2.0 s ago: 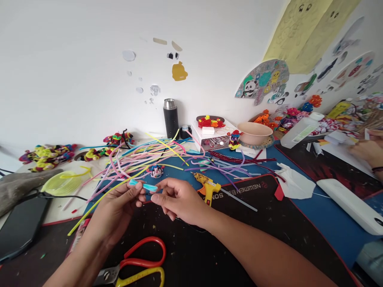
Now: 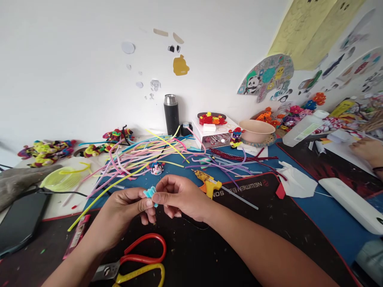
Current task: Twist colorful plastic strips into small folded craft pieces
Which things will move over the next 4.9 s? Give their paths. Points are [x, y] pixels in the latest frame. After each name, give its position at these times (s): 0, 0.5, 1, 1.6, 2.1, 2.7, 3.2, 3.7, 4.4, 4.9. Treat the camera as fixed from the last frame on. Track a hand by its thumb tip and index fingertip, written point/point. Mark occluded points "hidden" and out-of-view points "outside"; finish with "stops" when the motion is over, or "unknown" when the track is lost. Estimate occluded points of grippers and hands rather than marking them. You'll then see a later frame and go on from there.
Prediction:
small folded light-blue pipe cleaner piece: [151, 194] [153, 206] [160, 191] [154, 193] [158, 194] [157, 196] [156, 189] [157, 193] stops
left hand: [161, 201]/[154, 210] [156, 209]/[155, 217] [160, 198]/[163, 209] [165, 198]/[161, 208] [163, 195]/[162, 210] [165, 200]/[158, 208] [161, 192]/[154, 205] [164, 196]/[156, 206] [162, 190]/[152, 211] [161, 190]/[150, 216]
right hand: [147, 201]/[158, 193] [150, 211]/[151, 200] [151, 197]/[161, 189] [150, 189]/[157, 189] [150, 189]/[160, 191] [149, 191]/[158, 193] [155, 181]/[155, 186] [152, 187]/[163, 193] [154, 185]/[165, 191] [154, 187]/[168, 198]

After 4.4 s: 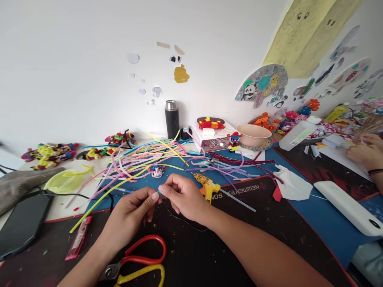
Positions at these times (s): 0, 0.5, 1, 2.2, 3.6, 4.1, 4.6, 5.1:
left hand: [162, 192]/[153, 212] [162, 191]/[151, 217] [160, 190]/[154, 213] [160, 193]/[158, 207] [163, 195]/[161, 207] [159, 189]/[151, 211] [164, 190]/[153, 213] [161, 191]/[158, 206]
right hand: [155, 187]/[165, 193] [155, 189]/[168, 200] [158, 185]/[170, 199] [158, 183]/[169, 201] [158, 185]/[169, 201] [155, 189]/[165, 201] [158, 185]/[170, 202] [160, 182]/[169, 199]

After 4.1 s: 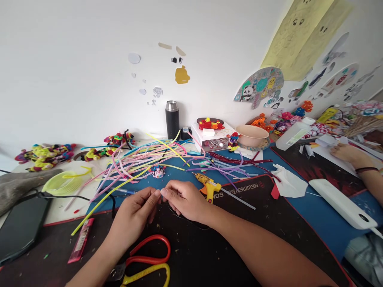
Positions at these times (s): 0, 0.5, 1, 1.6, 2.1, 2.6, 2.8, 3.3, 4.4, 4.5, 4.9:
left hand: [163, 189]/[155, 211] [169, 190]/[157, 213] [165, 191]/[162, 206] [163, 192]/[158, 207] [169, 192]/[157, 211] [171, 193]/[163, 206] [170, 194]/[162, 212] [166, 188]/[161, 207] [166, 193]/[158, 209] stops
right hand: [159, 189]/[168, 201] [162, 185]/[173, 202] [164, 182]/[173, 199] [164, 184]/[173, 201] [162, 184]/[172, 200] [165, 181]/[175, 198] [163, 184]/[171, 201] [161, 186]/[172, 203] [163, 186]/[173, 203] stops

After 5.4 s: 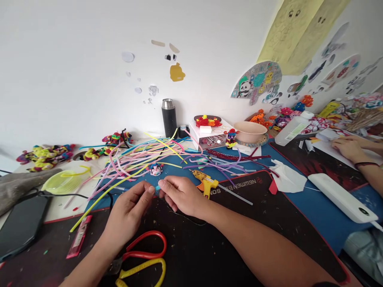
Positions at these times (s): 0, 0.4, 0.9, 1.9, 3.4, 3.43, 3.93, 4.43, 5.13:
small folded light-blue pipe cleaner piece: [157, 188] [159, 190] [159, 189] [158, 188] [168, 181] [169, 180] hidden hidden [175, 179]
left hand: [157, 185]/[149, 203] [158, 188]/[148, 206] [161, 187]/[149, 206] [159, 187]/[156, 198] [168, 183]/[164, 184] [168, 182]/[165, 183] [173, 178]/[172, 182] unknown
right hand: [155, 181]/[162, 197] [157, 182]/[167, 199] [158, 181]/[168, 198] [158, 183]/[164, 197] [182, 150]/[181, 167] [182, 150]/[181, 167] [182, 151]/[180, 167] [166, 172]/[168, 186] [151, 198]/[165, 204]

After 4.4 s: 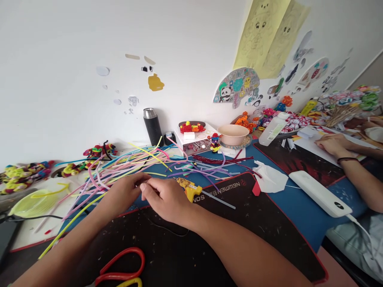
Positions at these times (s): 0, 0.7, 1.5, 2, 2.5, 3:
right hand: [143, 184]/[146, 198] [127, 213]/[143, 217] [120, 225]/[136, 224] [120, 229]/[134, 226] [121, 232]/[136, 231] [123, 215]/[128, 218]

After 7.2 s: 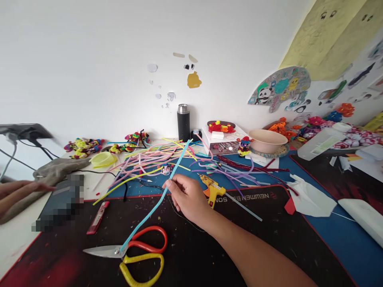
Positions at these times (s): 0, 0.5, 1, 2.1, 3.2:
long light-blue pipe cleaner: [166, 190] [166, 189] [169, 185] [168, 179] [157, 194]
right hand: [166, 180]/[164, 190] [166, 181]/[165, 192] [170, 171]/[169, 183] [178, 165]/[174, 174] [158, 186]/[156, 198]

